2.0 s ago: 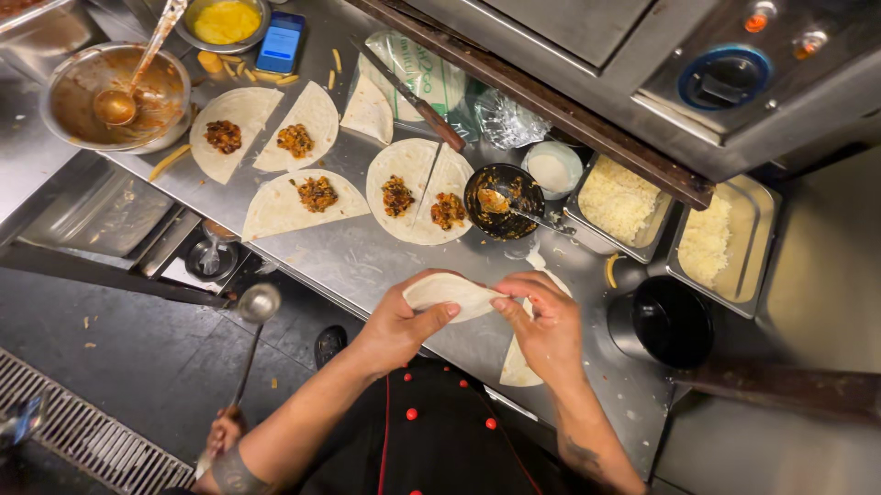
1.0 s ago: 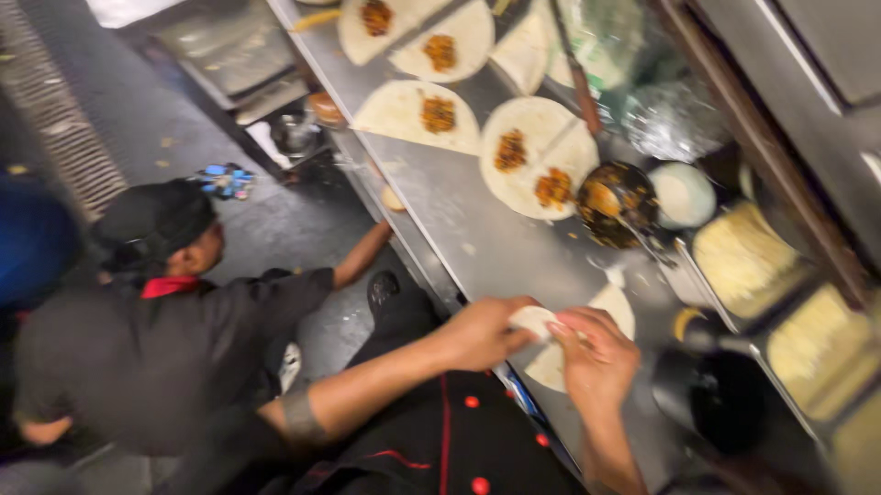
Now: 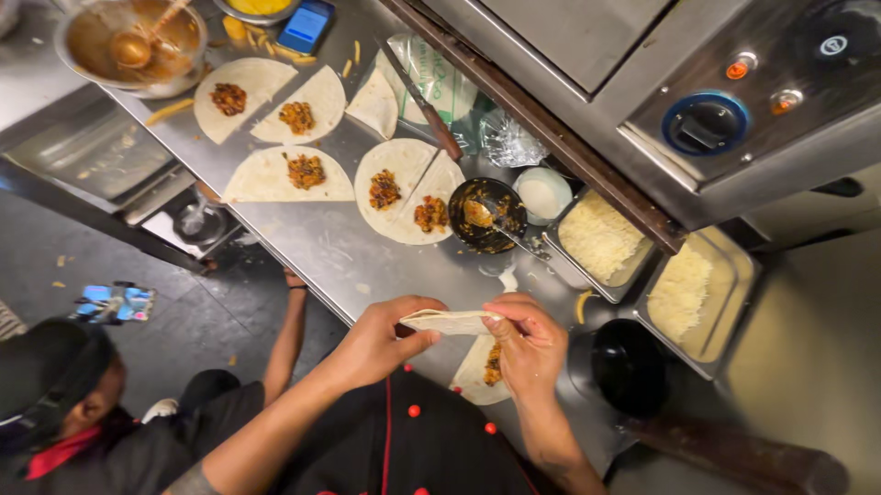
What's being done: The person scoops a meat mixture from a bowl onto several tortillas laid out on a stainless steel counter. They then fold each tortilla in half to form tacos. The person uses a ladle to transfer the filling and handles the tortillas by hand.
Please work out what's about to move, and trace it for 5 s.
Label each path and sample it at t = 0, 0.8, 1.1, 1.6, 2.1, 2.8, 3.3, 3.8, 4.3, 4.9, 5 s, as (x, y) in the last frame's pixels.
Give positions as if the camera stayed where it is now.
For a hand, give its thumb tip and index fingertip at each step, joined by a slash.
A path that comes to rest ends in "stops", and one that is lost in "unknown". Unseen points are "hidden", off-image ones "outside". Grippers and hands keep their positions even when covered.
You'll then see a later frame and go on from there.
filled half tortilla: (450, 322) (454, 356) (403, 338) (413, 300) (425, 305) (410, 311) (409, 309) (410, 318) stops
left hand: (436, 337)/(444, 312) (440, 402)/(460, 336) (412, 363)/(420, 326) (417, 325)/(413, 289) (425, 323)/(425, 301) (423, 323)/(424, 304) (422, 326)/(426, 309) (420, 332)/(423, 322) (414, 341)/(422, 324) stops
right hand: (485, 315)/(490, 305) (480, 348)/(484, 337) (498, 311)/(506, 274) (488, 168)/(536, 157) (470, 275)/(465, 231) (425, 311)/(412, 272) (427, 308)/(416, 280) (413, 308)/(415, 275) (399, 323)/(393, 310) (425, 310)/(418, 289) (422, 315)/(416, 300)

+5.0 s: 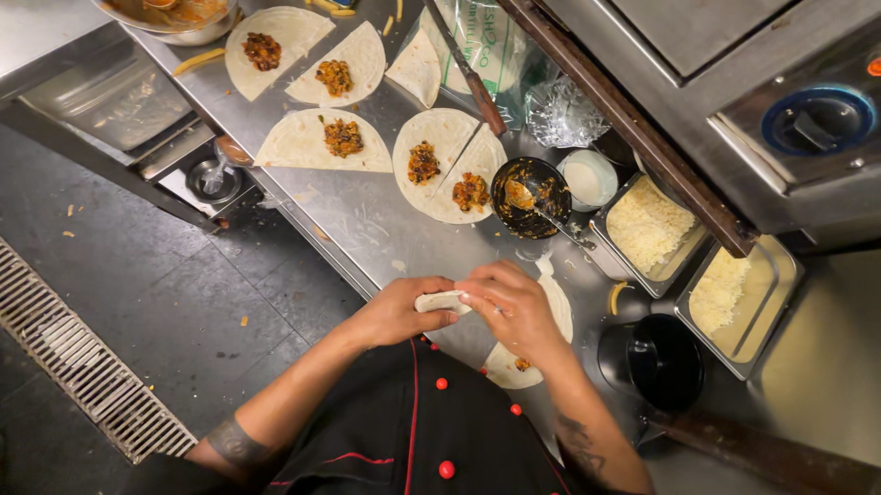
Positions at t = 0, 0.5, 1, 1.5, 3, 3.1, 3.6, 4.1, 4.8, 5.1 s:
filled half tortilla: (443, 301) (438, 299) (429, 262) (425, 244) (428, 272) stops
left hand: (453, 319)/(460, 299) (453, 314)/(455, 305) (416, 242)/(432, 253) (406, 238)/(428, 236) (467, 362)/(477, 335) (468, 362)/(477, 337) (464, 344)/(490, 332) (466, 347)/(498, 338) (471, 351)/(495, 334) (451, 347)/(484, 345)
right hand: (468, 298)/(464, 282) (454, 286)/(453, 279) (488, 271)/(478, 266) (432, 299)/(436, 301) (544, 296)/(554, 297) (547, 299)/(557, 297) (506, 392)/(504, 380) (505, 396)/(502, 385) (531, 402)/(527, 386) (562, 409)/(565, 393)

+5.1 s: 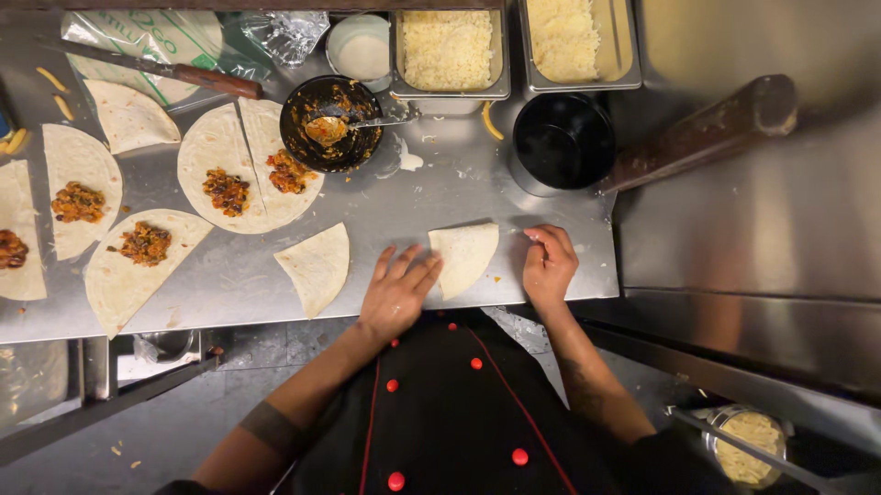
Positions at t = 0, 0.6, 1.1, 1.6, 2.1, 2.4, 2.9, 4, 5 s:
filled half tortilla: (464, 256) (461, 257) (461, 259) (460, 256) (463, 255) (465, 263) (426, 236) (356, 251) (365, 268)
left hand: (414, 287)/(436, 259) (421, 296)/(439, 274) (424, 303)/(439, 282) (431, 313)/(441, 293) (440, 293)/(452, 271) (450, 264)/(462, 226) (430, 255)/(429, 230) (409, 244)/(399, 223) (400, 264)/(394, 247)
right hand: (537, 244)/(527, 231) (535, 240)/(526, 230) (536, 239)/(527, 230) (535, 240)/(526, 230) (534, 238)/(527, 229) (519, 245)/(515, 237) (462, 256)/(467, 236) (388, 241)/(381, 223) (399, 254)/(386, 215)

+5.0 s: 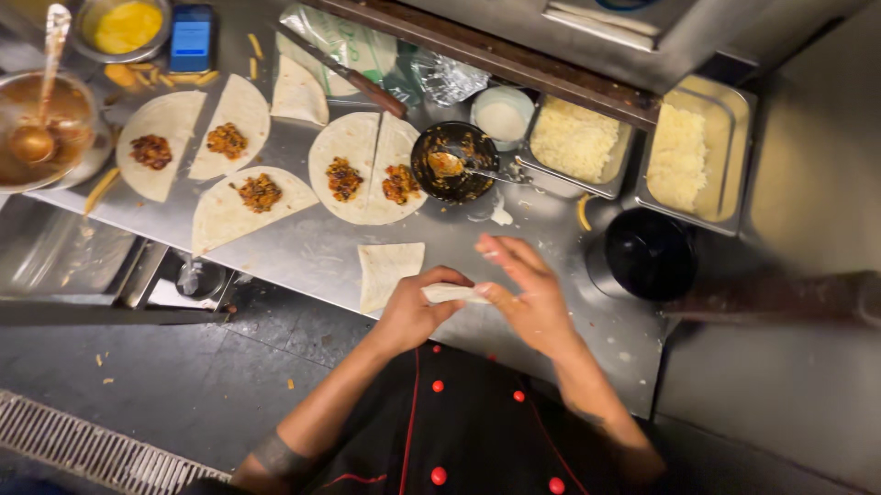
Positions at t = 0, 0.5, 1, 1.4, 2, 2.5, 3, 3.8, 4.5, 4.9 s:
filled half tortilla: (453, 293) (446, 288) (457, 278) (517, 280) (510, 283) stops
filled half tortilla: (343, 168) (343, 168) (343, 168) (343, 168) (349, 173) (347, 191) (338, 187) stops
left hand: (464, 301)/(464, 285) (438, 297)/(435, 272) (442, 272)/(453, 268) (354, 205)/(353, 202) (369, 106)/(360, 104) (348, 170)/(352, 161) (345, 224)/(350, 218) (358, 196)/(363, 176) (350, 209)/(355, 189) (346, 209)/(356, 187)
right hand: (476, 293)/(482, 255) (487, 305)/(498, 298) (485, 285)/(481, 287) (553, 284)/(560, 292) (558, 272)/(556, 275) (558, 268)/(556, 272) (537, 266)/(533, 270) (527, 276)/(523, 276) (532, 284)/(526, 286) (539, 286)/(533, 283)

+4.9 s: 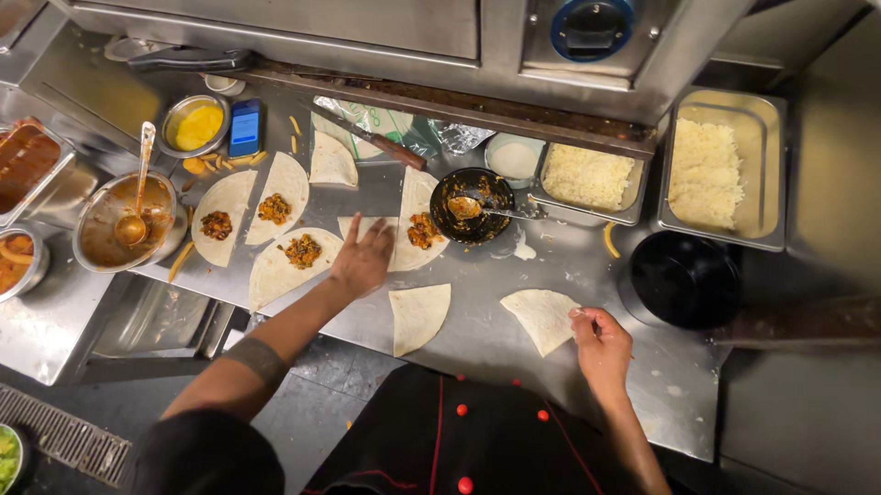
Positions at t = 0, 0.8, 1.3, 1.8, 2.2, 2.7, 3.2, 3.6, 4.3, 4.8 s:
left hand: (384, 256)/(392, 235) (383, 274)/(391, 254) (370, 284)/(383, 263) (368, 286)/(379, 268) (367, 291)/(380, 275) (373, 271)/(383, 258) (377, 228)/(390, 216) (378, 234)/(386, 220) (373, 242)/(380, 229) (369, 260)/(378, 246)
right hand: (578, 317)/(572, 314) (628, 357)/(626, 360) (623, 354)/(625, 357) (622, 356)/(625, 358) (617, 356)/(620, 360) (614, 350)/(616, 355) (612, 349)/(614, 352) stops

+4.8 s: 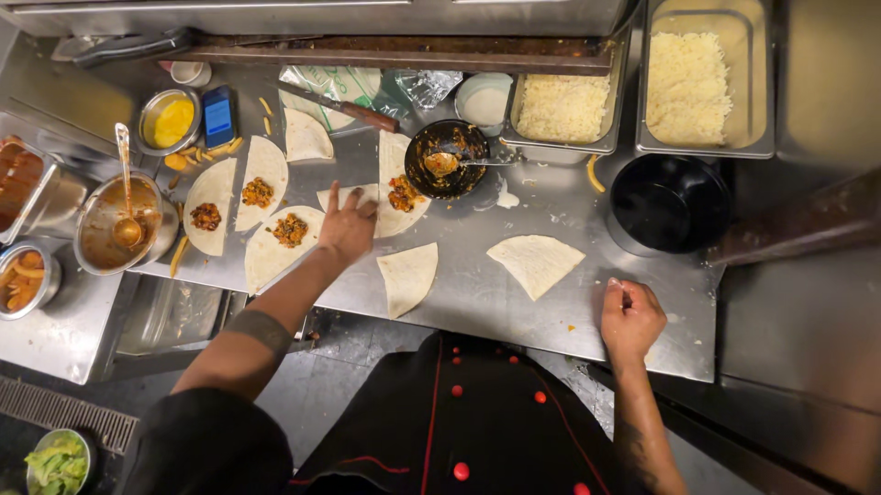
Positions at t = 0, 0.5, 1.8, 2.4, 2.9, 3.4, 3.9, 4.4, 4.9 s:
filled half tortilla: (351, 206) (352, 206) (418, 219) (419, 242) (412, 249) (418, 258) (431, 266) (427, 261) (422, 256)
left hand: (366, 227)/(373, 213) (371, 227)/(373, 214) (407, 237)/(410, 208) (410, 253)/(421, 223) (415, 263)/(421, 232) (425, 271)/(429, 242) (433, 280)/(439, 256) (422, 273)/(427, 250) (427, 265)/(428, 249)
right hand: (614, 281)/(617, 285) (622, 284)/(625, 288) (453, 246)/(452, 195) (468, 223)/(469, 210) (447, 234)/(443, 218) (430, 251)/(406, 226) (442, 243)/(427, 224) (468, 233)/(458, 211) (440, 254)/(436, 232)

